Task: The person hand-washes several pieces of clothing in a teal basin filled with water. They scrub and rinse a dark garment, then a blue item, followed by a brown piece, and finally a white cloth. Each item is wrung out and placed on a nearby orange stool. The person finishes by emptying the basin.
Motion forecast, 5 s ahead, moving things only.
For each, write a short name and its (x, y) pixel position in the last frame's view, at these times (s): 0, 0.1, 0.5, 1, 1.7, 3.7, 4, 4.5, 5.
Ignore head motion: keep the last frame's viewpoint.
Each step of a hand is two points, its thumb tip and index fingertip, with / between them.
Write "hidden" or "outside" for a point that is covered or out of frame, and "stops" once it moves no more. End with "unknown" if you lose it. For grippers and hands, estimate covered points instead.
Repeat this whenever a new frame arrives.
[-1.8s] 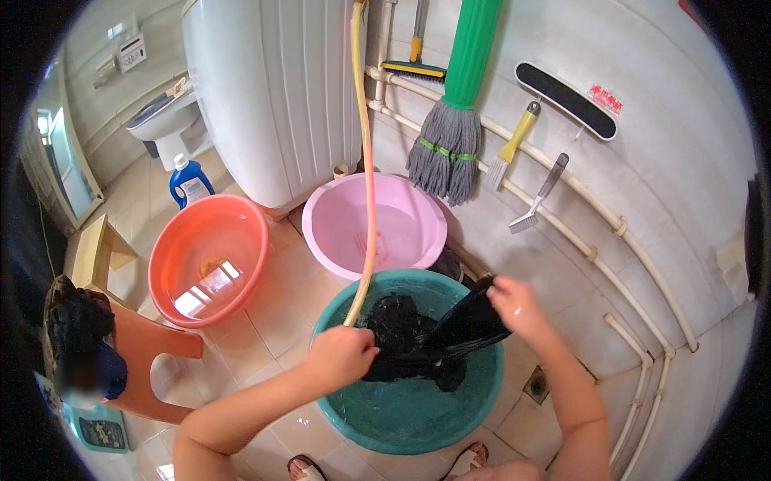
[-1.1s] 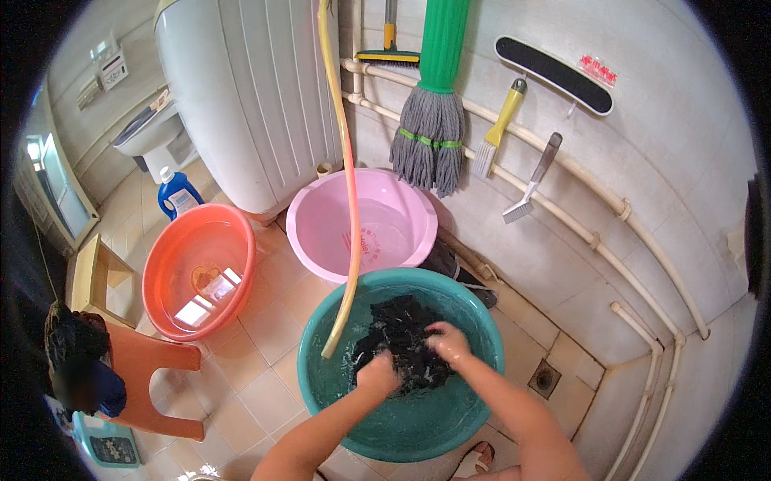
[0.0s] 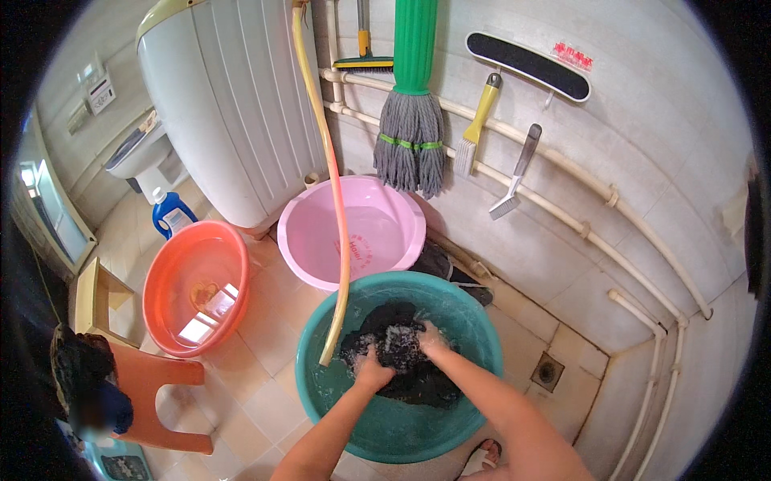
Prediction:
black printed T-shirt: (400, 352) (405, 354) (402, 353) (406, 357) (414, 356) (395, 365) (408, 374) (406, 380) (413, 371)
left hand: (395, 368)/(368, 341) (394, 339)/(397, 340) (365, 341)/(392, 340) (379, 338)/(365, 343) (398, 335)/(402, 339) (396, 356)/(385, 332) (396, 383)/(385, 349) (372, 334)/(393, 339) (405, 346)/(394, 347)
right hand: (416, 335)/(422, 323) (413, 329)/(416, 320) (372, 350)/(391, 355) (416, 339)/(421, 321) (381, 334)/(392, 335) (419, 371)/(436, 363) (401, 352)/(394, 321) (398, 369)/(407, 341) (449, 311)/(458, 317)

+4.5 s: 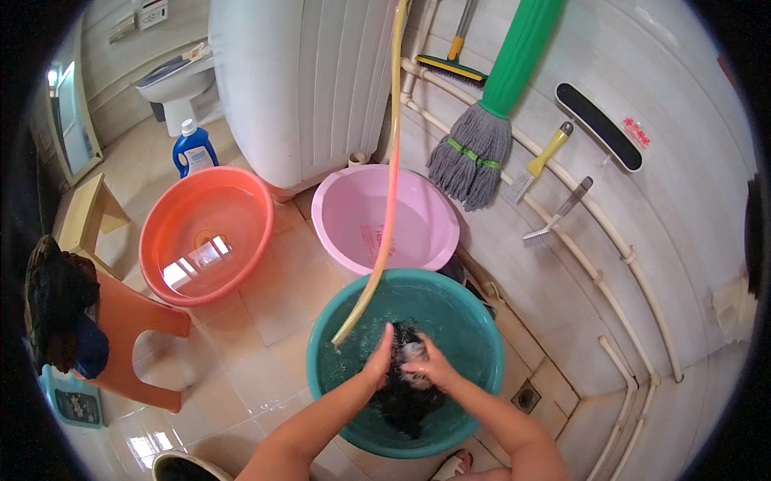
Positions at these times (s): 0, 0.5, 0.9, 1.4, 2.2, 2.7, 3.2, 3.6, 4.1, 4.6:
black printed T-shirt: (406, 378) (420, 369) (424, 353) (414, 355) (422, 357) (425, 358) (447, 344) (418, 350) (420, 346) (505, 286)
left hand: (385, 326)/(398, 335) (422, 344)/(407, 343) (392, 369)/(391, 362) (392, 359)/(386, 349) (394, 365)/(412, 350) (406, 358)/(418, 352) (411, 363)/(405, 341) (393, 373)/(403, 335) (392, 361)/(380, 349) (490, 215)/(502, 200)
right hand: (403, 365)/(413, 339) (464, 319)/(470, 326) (474, 341)/(478, 336) (451, 325)/(455, 320) (457, 355)/(445, 342) (456, 336)/(459, 328) (511, 325)/(513, 318) (444, 363)/(444, 341) (460, 340)/(451, 335) (636, 208)/(624, 194)

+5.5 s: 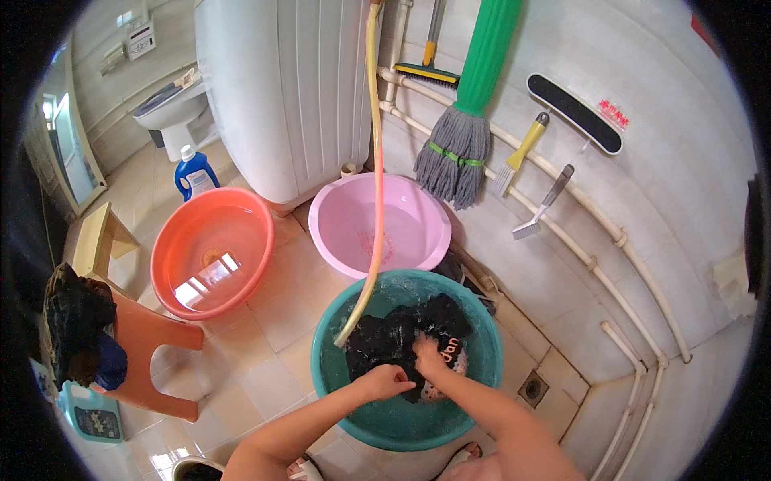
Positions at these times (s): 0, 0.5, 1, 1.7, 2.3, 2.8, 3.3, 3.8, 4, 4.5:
black printed T-shirt: (405, 342) (428, 352) (468, 297) (393, 368) (401, 359) (428, 356) (413, 367) (431, 352) (435, 352) (425, 356)
left hand: (414, 385)/(403, 382) (415, 380)/(405, 360) (436, 356)/(427, 326) (399, 363)/(400, 343) (392, 330)/(413, 337) (431, 363)/(420, 341) (396, 392)/(398, 349) (382, 372)/(373, 355) (383, 362)/(379, 341) (388, 367)/(394, 337)
right hand: (419, 359)/(416, 344) (434, 326)/(438, 310) (510, 247)/(505, 223) (424, 367)/(421, 345) (377, 371)/(386, 356) (472, 329)/(481, 321) (425, 376)/(422, 347) (470, 318)/(484, 319) (477, 318)/(487, 295) (449, 375)/(439, 330)

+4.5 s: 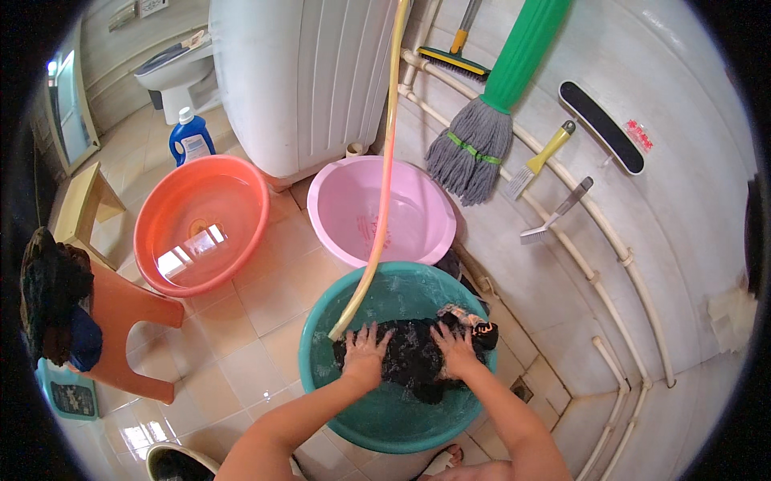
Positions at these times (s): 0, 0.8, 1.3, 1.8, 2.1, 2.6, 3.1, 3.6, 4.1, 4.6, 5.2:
black printed T-shirt: (416, 354) (417, 349) (412, 354) (438, 345) (428, 340) (410, 301) (398, 344) (280, 353) (100, 422) outside outside
left hand: (377, 363)/(386, 332) (349, 333)/(355, 330) (388, 378)/(394, 349) (398, 322)/(411, 335) (380, 306)/(427, 323) (395, 303)/(391, 285) (401, 400)/(403, 382) (282, 404)/(281, 387) (112, 405)/(113, 397) outside unknown
right hand: (437, 376)/(432, 328) (473, 358)/(460, 319) (423, 370)/(419, 348) (456, 358)/(455, 307) (440, 396)/(427, 303) (446, 280)/(413, 279) (331, 321)/(332, 330) (240, 316)/(251, 325) (289, 335)/(288, 334) (287, 344)/(285, 343) (303, 317)/(301, 310)

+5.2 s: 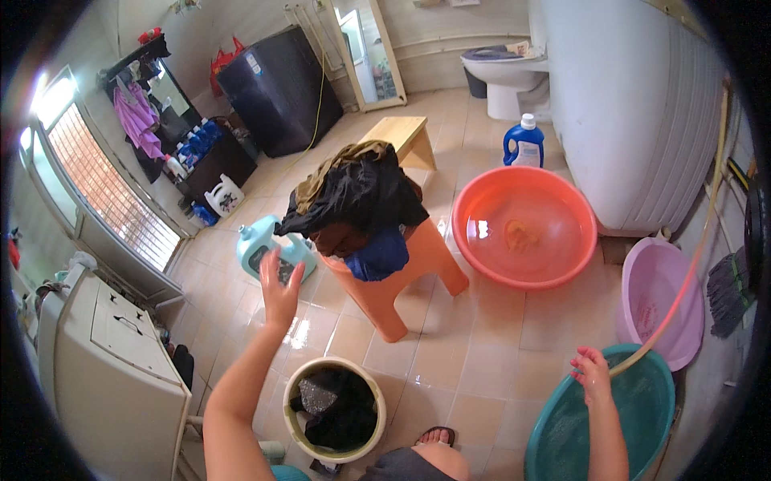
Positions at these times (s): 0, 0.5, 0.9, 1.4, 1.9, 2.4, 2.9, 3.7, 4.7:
black and khaki garment: (355, 192) (368, 189) (319, 119) (654, 325) (621, 427) (606, 433) (613, 428) (625, 419) (598, 410)
left hand: (308, 270)/(286, 252) (376, 197)/(364, 162) (307, 118)/(274, 100) (662, 313)/(673, 264) (584, 429)/(607, 392) (572, 427)/(588, 414) (608, 416)/(618, 395) (625, 406)/(627, 383) (617, 413)/(599, 431)
right hand: (580, 357)/(580, 350) (572, 362)/(572, 353) (561, 359)/(561, 349) (677, 342)/(672, 327) (646, 419)/(669, 399) (595, 447)/(627, 415) (636, 422)/(644, 415) (636, 445)/(660, 417) (617, 416)/(629, 414)

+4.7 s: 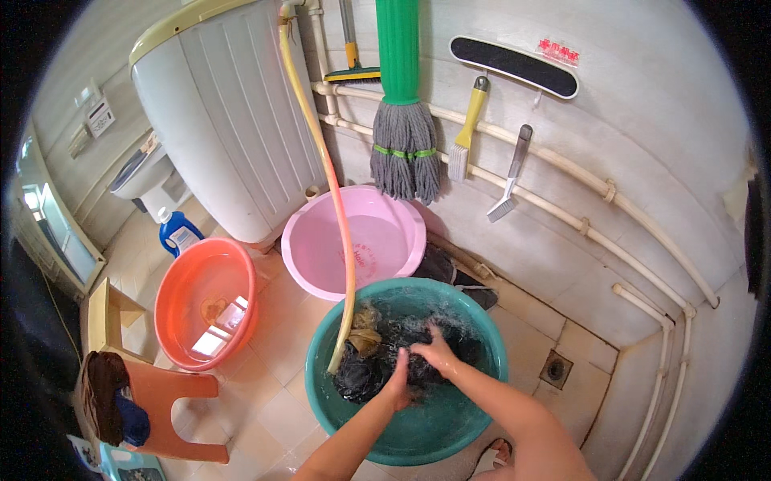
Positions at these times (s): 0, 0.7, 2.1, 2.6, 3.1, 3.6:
black and khaki garment: (395, 356) (396, 358) (400, 355) (414, 368) (430, 375) (451, 369)
left hand: (402, 348)/(421, 362) (412, 346)/(410, 342) (401, 371)/(401, 383) (368, 340)/(391, 341) (406, 356)/(405, 355) (426, 391)/(426, 380)
right hand: (409, 347)/(427, 327) (426, 326)/(431, 336) (396, 362)/(395, 338) (390, 382)/(387, 366) (427, 337)/(432, 335) (423, 352)/(434, 346)

